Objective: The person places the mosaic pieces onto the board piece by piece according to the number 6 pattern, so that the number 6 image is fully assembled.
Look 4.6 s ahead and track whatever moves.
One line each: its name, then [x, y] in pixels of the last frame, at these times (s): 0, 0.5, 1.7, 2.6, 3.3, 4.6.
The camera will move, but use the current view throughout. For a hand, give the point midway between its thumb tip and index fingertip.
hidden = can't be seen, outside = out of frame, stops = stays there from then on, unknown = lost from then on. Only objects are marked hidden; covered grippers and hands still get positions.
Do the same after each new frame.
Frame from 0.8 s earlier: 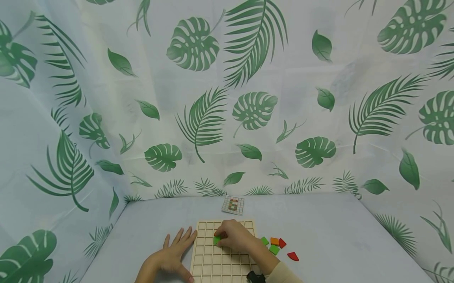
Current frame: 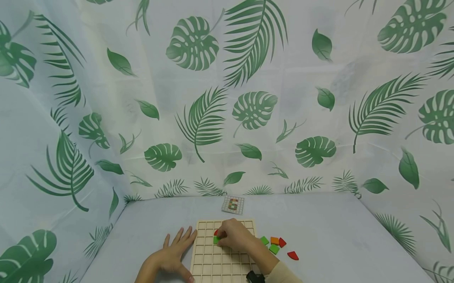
orange square tile: [275, 241] [275, 241] [275, 241] [275, 241] [274, 241] [267, 231]
right hand: [224, 242] [230, 228] [269, 223] [279, 234] [281, 240] [272, 230]

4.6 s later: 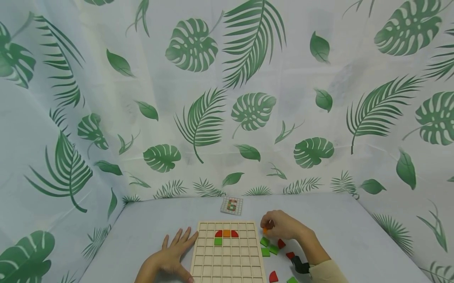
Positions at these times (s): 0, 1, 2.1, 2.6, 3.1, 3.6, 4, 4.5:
orange square tile: [266, 231] [242, 220] [225, 227] [220, 238] [219, 245] [218, 250] stops
right hand: [271, 231] [247, 221] [231, 229] [226, 238] [226, 244] [224, 251] stops

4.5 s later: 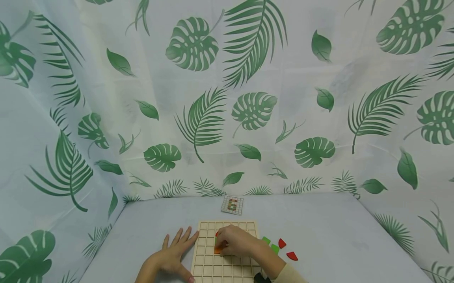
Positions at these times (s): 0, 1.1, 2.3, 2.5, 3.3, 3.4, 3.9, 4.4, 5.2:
right hand: [225, 252] [230, 237] [254, 222] [257, 222] [269, 230] [269, 232] [270, 239] [270, 241] [268, 233]

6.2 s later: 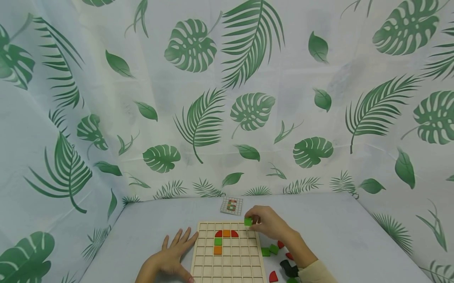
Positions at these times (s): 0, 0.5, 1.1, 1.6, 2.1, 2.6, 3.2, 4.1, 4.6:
green square tile: [248, 222] [241, 228] [234, 232] [228, 241] [228, 247] [227, 250] stops
right hand: [254, 223] [246, 228] [239, 232] [233, 241] [234, 248] [233, 251] [232, 252] [253, 225] [267, 222]

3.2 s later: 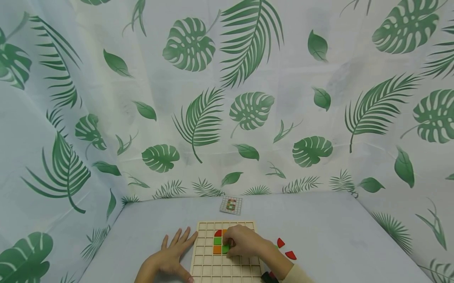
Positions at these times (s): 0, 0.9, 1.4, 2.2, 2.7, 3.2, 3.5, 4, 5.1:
red quarter-circle tile: [280, 243] [280, 243] [280, 243] [280, 243] [280, 243] [280, 242] [279, 241] [277, 232] [264, 221]
right hand: [232, 251] [252, 224] [267, 221] [278, 227] [285, 239] [286, 242] [286, 242] [285, 235] [268, 222]

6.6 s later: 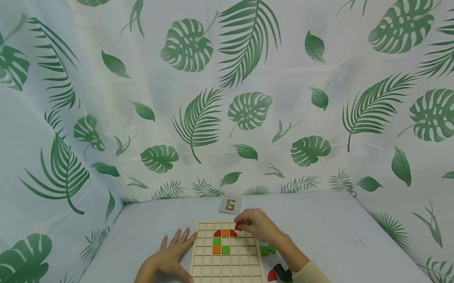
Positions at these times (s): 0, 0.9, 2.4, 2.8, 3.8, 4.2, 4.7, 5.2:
red quarter-circle tile: [238, 226] [233, 240] [233, 250] stops
right hand: [244, 225] [238, 237] [240, 250] [240, 250] [252, 229] [259, 232] [265, 237] [268, 243]

